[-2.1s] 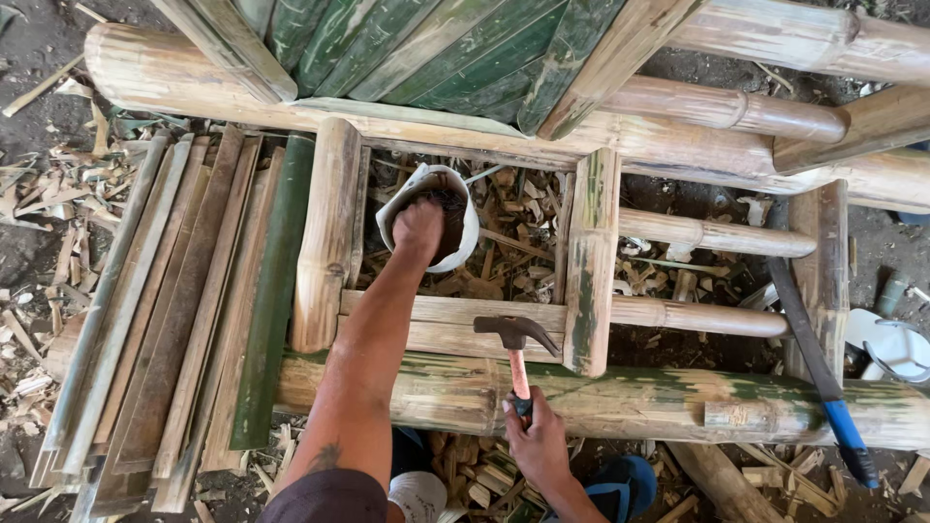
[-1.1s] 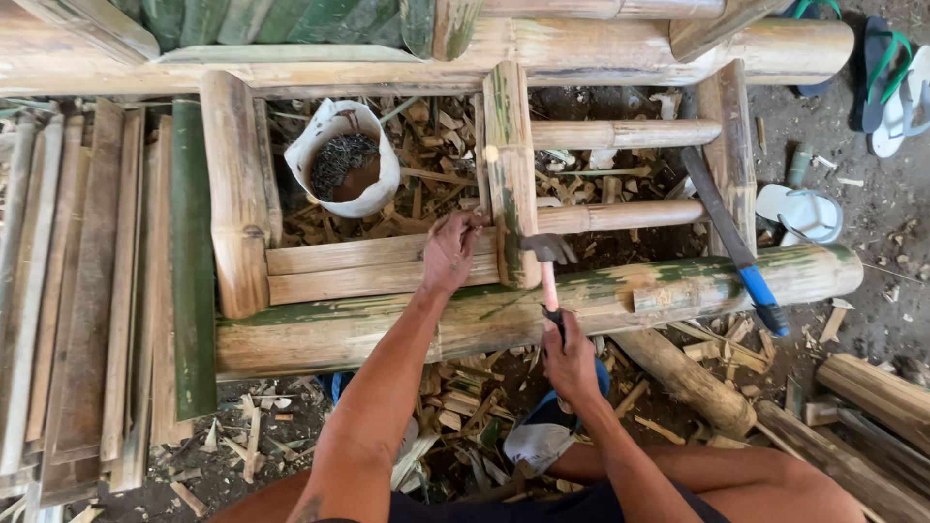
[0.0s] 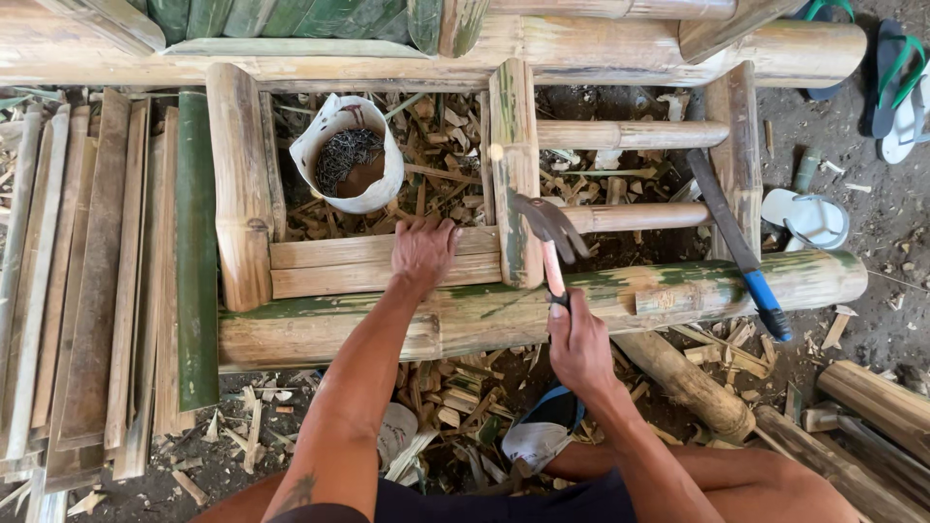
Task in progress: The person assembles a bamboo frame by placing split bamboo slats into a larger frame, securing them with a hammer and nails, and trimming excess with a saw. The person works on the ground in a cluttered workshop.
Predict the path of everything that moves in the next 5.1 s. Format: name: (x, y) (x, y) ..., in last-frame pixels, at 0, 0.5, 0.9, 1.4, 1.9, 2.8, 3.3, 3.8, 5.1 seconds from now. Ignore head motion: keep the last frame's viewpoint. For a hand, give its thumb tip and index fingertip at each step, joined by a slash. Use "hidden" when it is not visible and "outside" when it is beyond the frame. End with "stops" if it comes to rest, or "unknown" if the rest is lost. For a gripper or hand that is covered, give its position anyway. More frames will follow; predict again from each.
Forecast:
claw hammer: (554, 269) (564, 294) (536, 286) (480, 254) (455, 252) (413, 263) (335, 276) (348, 259) (342, 263)
left hand: (456, 230)/(443, 236) (455, 228)/(443, 234) (453, 234)/(443, 237) (368, 165)/(369, 157) (349, 164)/(352, 159) (239, 255)/(237, 245) (270, 260)/(265, 252) (264, 259)/(262, 250) (345, 299)/(328, 265)
right hand: (561, 313)/(560, 304) (553, 300)/(558, 276) (533, 305)/(536, 306) (483, 285)/(484, 293) (456, 279)/(457, 290) (418, 294)/(426, 295) (348, 302)/(357, 300) (363, 289)/(372, 290) (345, 278)/(356, 270)

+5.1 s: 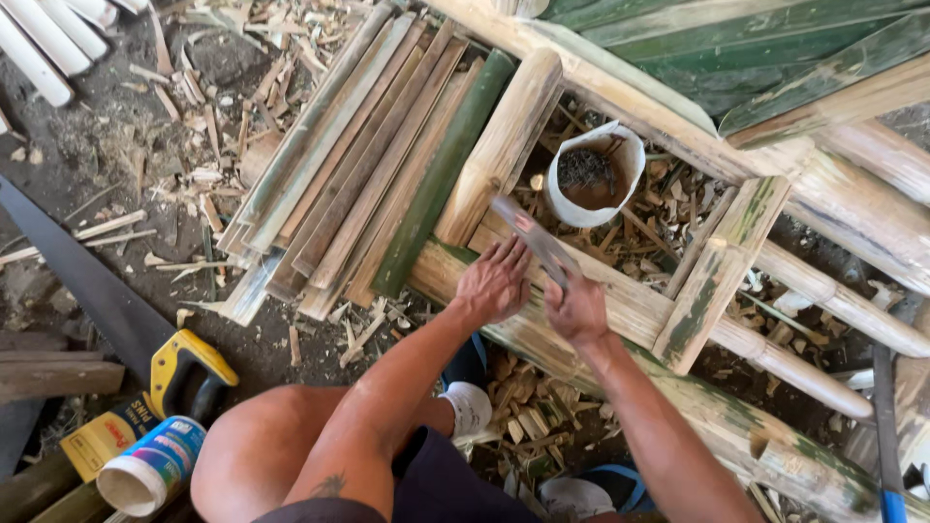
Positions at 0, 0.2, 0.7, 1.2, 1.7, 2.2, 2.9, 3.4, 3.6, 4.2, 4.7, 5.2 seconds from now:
claw hammer: (543, 254) (549, 225) (512, 284) (521, 280) stops
wide tan-brown bamboo slat: (375, 150) (375, 150) (375, 150) (375, 150) (352, 147) (371, 121) (525, 170) (587, 273) (613, 278) (594, 257) stops
left hand: (525, 283)/(525, 247) (524, 286)/(526, 251) (467, 261)/(471, 241) (414, 230)/(418, 211) (351, 202)/(346, 208) (324, 158)/(326, 163) (497, 246)/(511, 204) (594, 308)/(639, 292) (620, 305)/(658, 283) (644, 305)/(670, 266) (665, 302)/(674, 265) (672, 301)/(677, 266)
right hand: (547, 268)/(554, 267) (555, 258)/(562, 267) (531, 308)/(534, 285) (434, 306)/(432, 289) (382, 324)/(385, 312) (394, 340)/(396, 331) (557, 342)/(564, 313) (712, 366)/(728, 362) (736, 350)/(742, 347) (718, 327)/(738, 321) (733, 356)/(745, 352) (762, 401)/(772, 393)

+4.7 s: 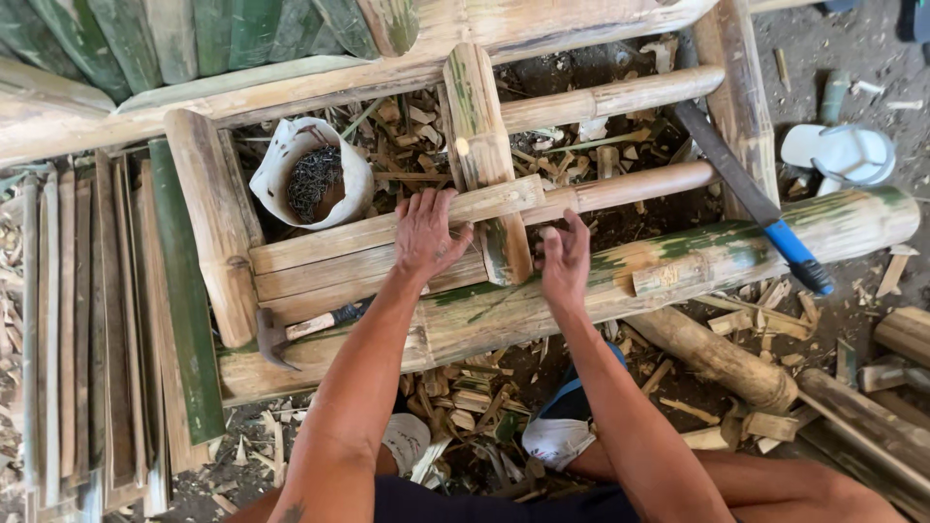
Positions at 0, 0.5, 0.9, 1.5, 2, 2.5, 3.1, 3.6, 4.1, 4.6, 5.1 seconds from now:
machete with blue handle: (753, 199) (753, 199) (759, 204) (675, 285) (651, 288) (695, 263) (685, 264) (695, 251) (672, 255) (705, 248) (701, 231)
wide tan-brown bamboo slat: (400, 227) (404, 225) (400, 227) (530, 305) (534, 310) (621, 287) (609, 298) (611, 287) (567, 319) (568, 339) (503, 282)
left hand: (468, 231)/(451, 194) (471, 226)/(452, 194) (471, 229)/(451, 198) (651, 302)/(618, 265) (639, 308)/(614, 271) (599, 371)/(598, 338) (609, 381)/(597, 366) (584, 368)/(586, 338) (584, 361)/(573, 365) (590, 369)/(581, 371) (528, 317)/(510, 274)
right hand: (551, 232)/(568, 214) (610, 245)/(613, 231) (759, 271)/(806, 246) (661, 346)/(680, 331) (655, 349)/(672, 342) (679, 342)/(699, 323) (680, 328)/(698, 324) (683, 324)/(699, 317) (674, 322)/(689, 320) (672, 330)/(690, 328) (705, 298)/(738, 286)

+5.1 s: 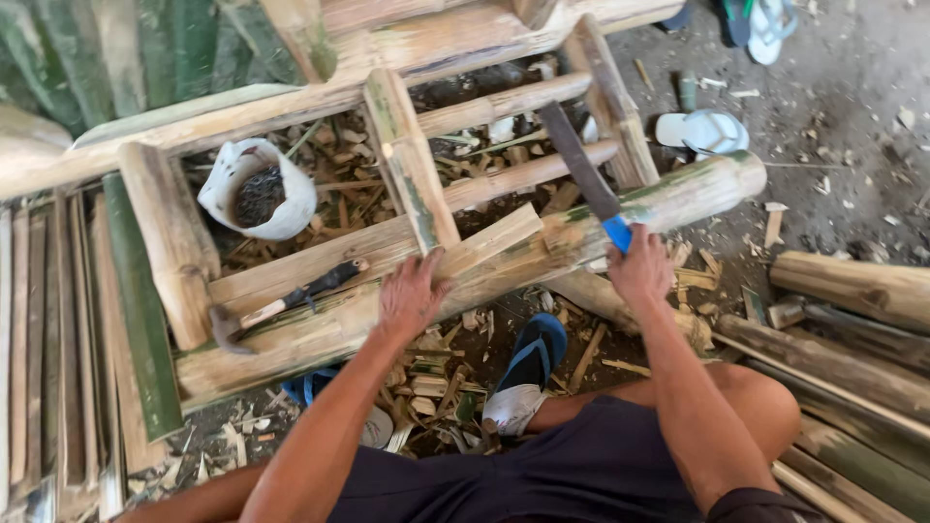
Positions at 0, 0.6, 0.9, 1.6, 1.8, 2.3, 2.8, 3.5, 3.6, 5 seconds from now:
claw hammer: (280, 305) (280, 305) (280, 305) (280, 305) (280, 305) (280, 305) (293, 311) (424, 222) (422, 221) (424, 240)
wide tan-brown bamboo slat: (443, 267) (302, 233) (298, 235) (299, 233) (293, 232) (279, 126) (300, 235) stops
left hand: (459, 277)/(440, 246) (321, 246)/(312, 216) (316, 244)/(308, 216) (311, 238)/(304, 216) (301, 242)/(301, 225) (280, 195)/(279, 171) (315, 229)/(312, 222) (314, 234)/(313, 223) (314, 235)/(313, 224) (292, 176)/(279, 160)
right hand: (610, 249)/(634, 236) (409, 227)/(410, 195) (391, 217)/(389, 193) (391, 216)/(390, 191) (368, 216)/(362, 180) (318, 259)/(312, 245) (319, 304)/(319, 285) (433, 261)/(438, 245) (432, 260)/(439, 244) (430, 271)/(442, 260)

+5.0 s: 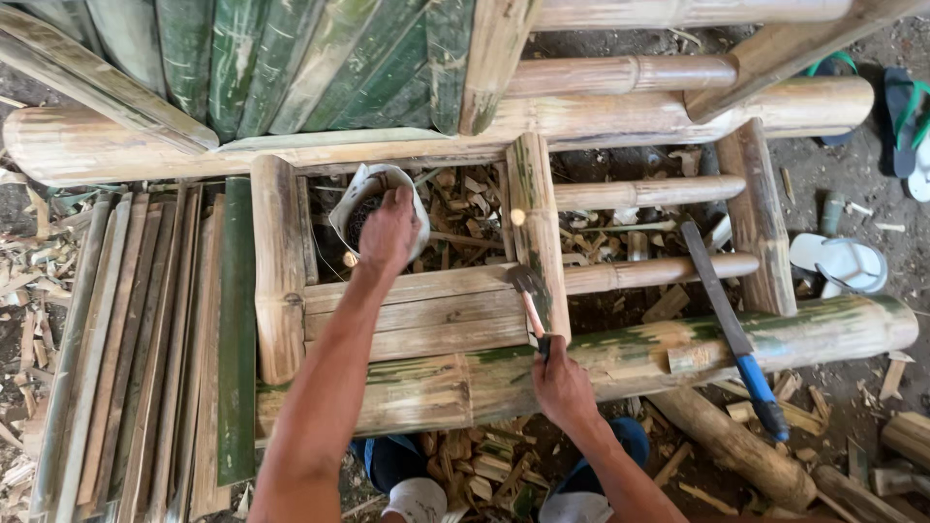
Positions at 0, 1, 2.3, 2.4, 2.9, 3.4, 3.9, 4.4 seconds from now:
claw hammer: (535, 320) (555, 310) (500, 307) (464, 308) (454, 314) (456, 310) (399, 323) (375, 319)
left hand: (412, 219)/(404, 200) (515, 277)/(508, 270) (442, 271)/(450, 250) (403, 246)/(408, 229) (379, 225)/(381, 227) (324, 256)/(316, 249) (305, 304)/(302, 298) (310, 303)/(303, 293)
right hand: (538, 358)/(551, 347) (567, 344)/(572, 339) (504, 345)/(501, 346) (475, 344)/(474, 352) (465, 349)/(468, 352) (461, 344)/(468, 346) (411, 352)/(419, 351) (384, 341)/(391, 334)

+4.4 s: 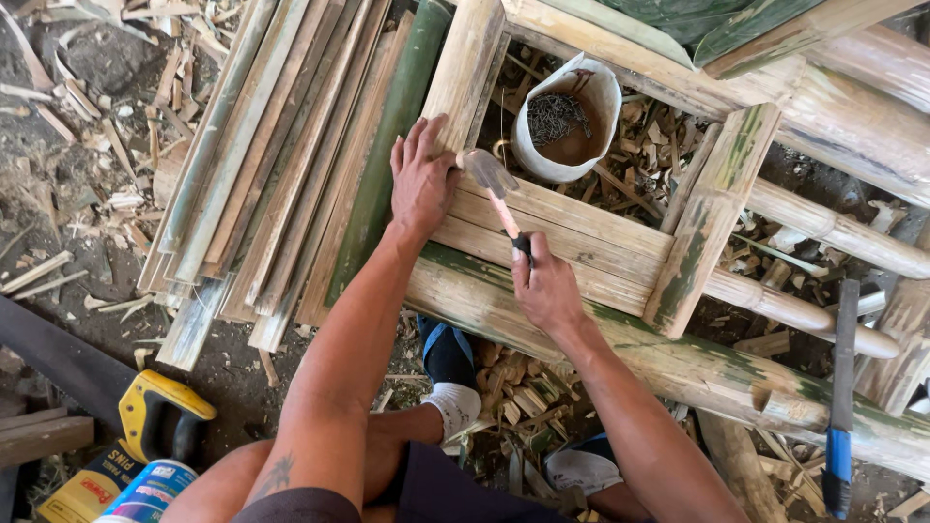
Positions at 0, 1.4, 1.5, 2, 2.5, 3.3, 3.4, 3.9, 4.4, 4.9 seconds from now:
claw hammer: (509, 222) (525, 188) (540, 215) (506, 285) (521, 295) stops
white plastic nail container: (567, 119) (567, 119) (567, 119) (567, 119) (567, 119) (567, 119) (567, 119) (567, 119) (564, 120) (502, 109)
pale grey bamboo slat: (241, 131) (241, 131) (241, 131) (241, 131) (241, 131) (232, 180) (236, 175) (332, 67) (635, 296) (636, 286)
narrow brown bamboo slat: hidden hidden hidden hidden hidden (336, 155) (344, 150) (359, 145) (375, 140) (375, 140)
left hand: (458, 175)/(457, 162) (505, 253)/(506, 202) (492, 251)/(508, 205) (351, 215)/(363, 207) (232, 199)/(204, 165) (250, 185)/(247, 175) (240, 171)/(249, 174) (375, 224)/(341, 184) (543, 185)/(555, 154) (497, 180)/(496, 176)
right hand: (518, 249)/(524, 245) (535, 232)/(547, 232) (550, 256)/(559, 252) (499, 299)/(506, 282) (366, 324)/(369, 313) (393, 289)/(404, 260) (394, 289)/(417, 244) (443, 247)/(431, 234) (720, 312)/(698, 305) (722, 312)/(700, 296)

